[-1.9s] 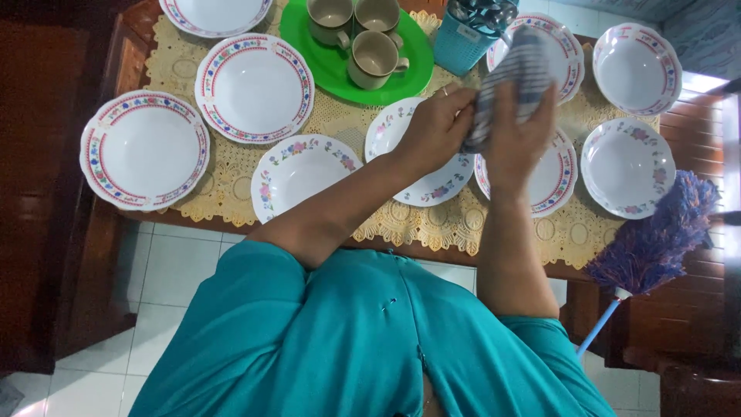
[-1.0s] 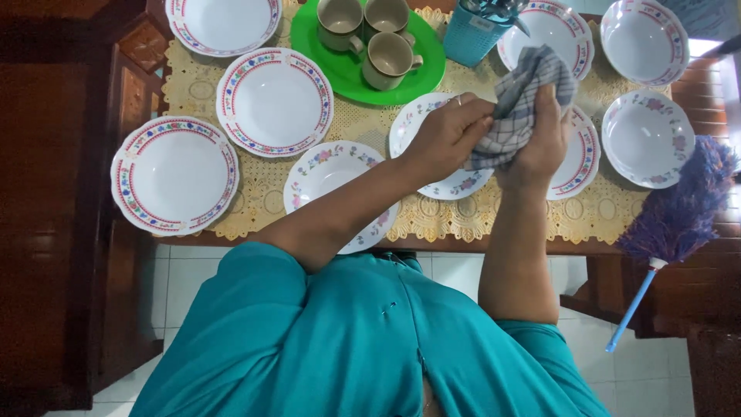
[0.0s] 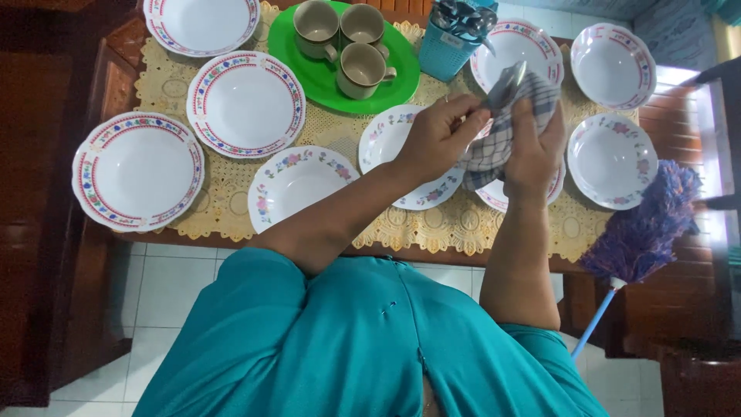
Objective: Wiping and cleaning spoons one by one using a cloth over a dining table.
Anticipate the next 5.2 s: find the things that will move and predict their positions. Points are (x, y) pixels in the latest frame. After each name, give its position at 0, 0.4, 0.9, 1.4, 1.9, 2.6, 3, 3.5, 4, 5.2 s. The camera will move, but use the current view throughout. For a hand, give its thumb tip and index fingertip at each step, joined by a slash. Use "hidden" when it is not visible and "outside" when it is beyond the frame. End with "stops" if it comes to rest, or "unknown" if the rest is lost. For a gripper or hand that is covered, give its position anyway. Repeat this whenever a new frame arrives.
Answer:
checkered cloth: (507, 130) (530, 99) (529, 86) (528, 97) (532, 85) (477, 136) (470, 138) (476, 139) (527, 84) (525, 125)
metal spoon: (496, 97) (499, 79) (492, 80) (499, 75) (494, 71) (485, 64) (486, 64) (483, 46) hidden (531, 90)
left hand: (482, 116)/(488, 118) (490, 90)/(492, 90) (491, 90)/(499, 66) (489, 86)/(502, 62) (487, 84)/(497, 88) (496, 58)/(516, 54) (492, 64)/(507, 64) (485, 71)/(504, 80) (489, 102)/(495, 95) (499, 128)/(500, 135)
right hand: (527, 100)/(529, 84) (525, 101)/(574, 64) (526, 90)/(574, 59) (520, 96)/(543, 70) (525, 83)/(559, 55) (464, 133)/(474, 114) (453, 133)/(467, 106) (464, 134)/(471, 106) (517, 88)/(565, 70) (527, 99)/(528, 86)

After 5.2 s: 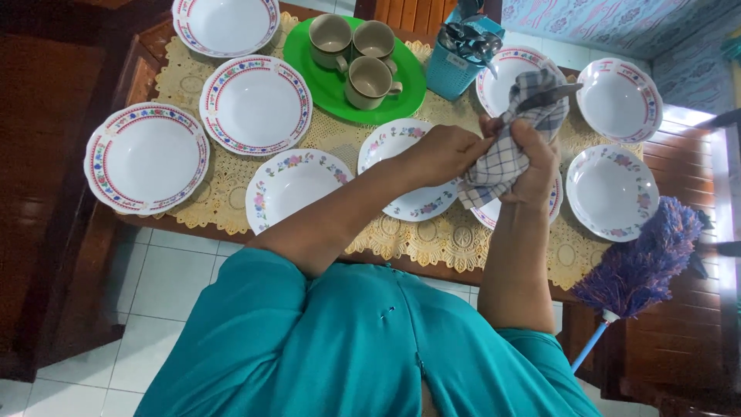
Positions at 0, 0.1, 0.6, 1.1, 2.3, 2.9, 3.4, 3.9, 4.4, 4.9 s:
checkered cloth: (512, 141) (518, 140) (473, 164) (471, 160) (544, 131) (550, 126) (524, 144) (490, 154) (473, 159) (464, 155)
metal spoon: (521, 109) (525, 107) (484, 90) (485, 81) (491, 134) (496, 143) (502, 128) (509, 112) (496, 95) (482, 78)
left hand: (489, 143)/(492, 151) (486, 146)/(488, 135) (482, 80)/(480, 78) (483, 95)/(482, 110) (475, 145)/(488, 142) (477, 152)/(492, 142) (486, 150)/(503, 146) (484, 143)/(495, 134) (487, 108)/(496, 98) (478, 92)/(485, 96)
right hand: (514, 116)/(516, 104) (518, 119)/(523, 103) (470, 151)/(466, 134) (467, 147)/(470, 134) (521, 119)/(568, 107) (551, 120)/(581, 105) (547, 124)/(530, 124) (500, 125)/(510, 110) (469, 135)/(479, 116) (463, 144)/(476, 120)

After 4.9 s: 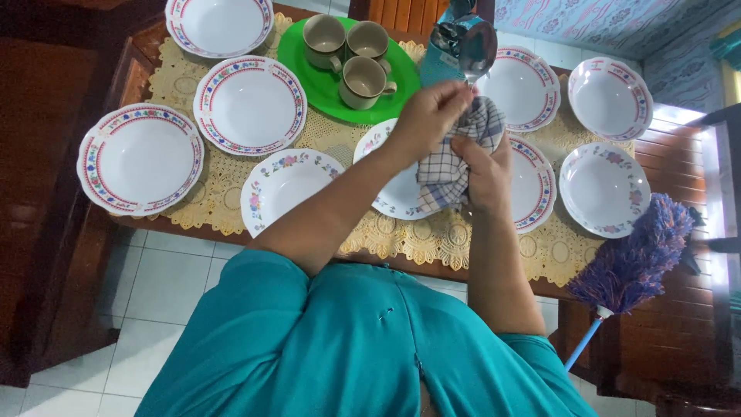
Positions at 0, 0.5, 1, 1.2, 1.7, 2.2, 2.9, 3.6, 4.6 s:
checkered cloth: (456, 153) (447, 163) (500, 112) (482, 128) (498, 107) (473, 123) (449, 131) (471, 128) (478, 128)
metal spoon: (472, 76) (439, 65) (480, 109) (484, 96) (475, 103) (476, 98) (433, 123) (454, 123) (482, 97)
left hand: (469, 90)/(476, 94) (439, 67)/(451, 83) (465, 119)/(478, 107) (459, 119)/(471, 104) (467, 118)/(475, 108) (460, 116)/(471, 126) (425, 128)/(442, 144) (439, 133)/(456, 136) (464, 115)/(480, 122)
right hand: (455, 141)/(467, 118) (454, 146)/(457, 133) (492, 108)/(510, 91) (480, 121)/(495, 101) (487, 113)/(506, 93) (460, 130)/(479, 109) (439, 142)/(457, 117) (457, 136)/(476, 115) (475, 139)/(486, 110)

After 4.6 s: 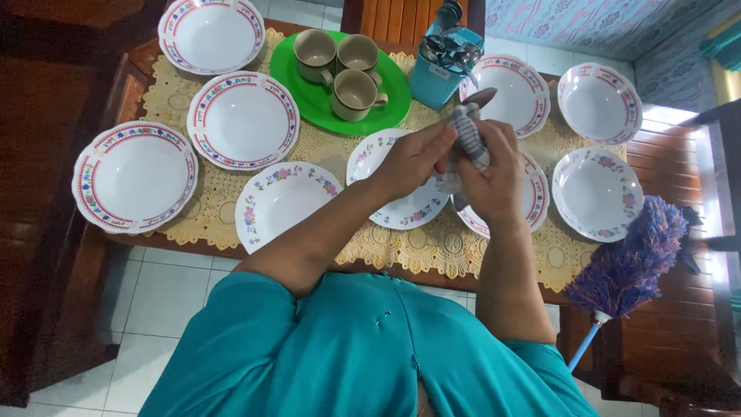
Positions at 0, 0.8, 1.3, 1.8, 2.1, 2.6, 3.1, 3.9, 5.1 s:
checkered cloth: (465, 139) (484, 126) (495, 124) (458, 161) (485, 127) (447, 148) (443, 160) (473, 132) (449, 150)
metal spoon: (468, 109) (458, 131) (462, 131) (452, 112) (453, 110) (445, 95) (432, 93) hidden (446, 106)
left hand: (450, 128)/(467, 134) (437, 156)/(449, 132) (440, 156)/(454, 131) (443, 130)/(458, 123) (452, 119)/(459, 124) (442, 98)/(452, 99) (437, 88)/(445, 90) (451, 114)/(464, 104) (444, 99)/(455, 84)
right hand: (463, 150)/(472, 121) (479, 127)/(491, 110) (489, 124)/(508, 105) (457, 133)/(464, 127) (479, 125)/(492, 104) (441, 156)/(449, 129) (444, 168)/(445, 138) (473, 132)/(484, 111) (450, 140)/(463, 120)

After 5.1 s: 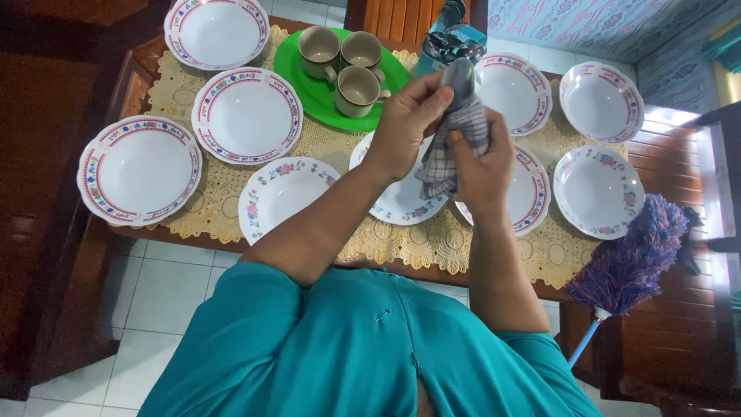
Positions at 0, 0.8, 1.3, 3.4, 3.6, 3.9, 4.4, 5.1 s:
checkered cloth: (454, 144) (432, 166) (430, 173) (491, 171) (489, 171) (488, 171) (484, 177) (459, 189)
metal spoon: (452, 100) (446, 93) (416, 71) hidden (451, 27) (448, 26) hidden hidden
left hand: (450, 93)/(461, 78) (433, 73)/(457, 66) (427, 86)/(444, 66) unknown
right hand: (455, 133)/(469, 114) (431, 158)/(439, 137) (428, 160)/(440, 138) (498, 154)/(503, 147) (498, 155)/(502, 147) (500, 154)/(499, 146) (496, 158)/(494, 149) (471, 168)/(467, 160)

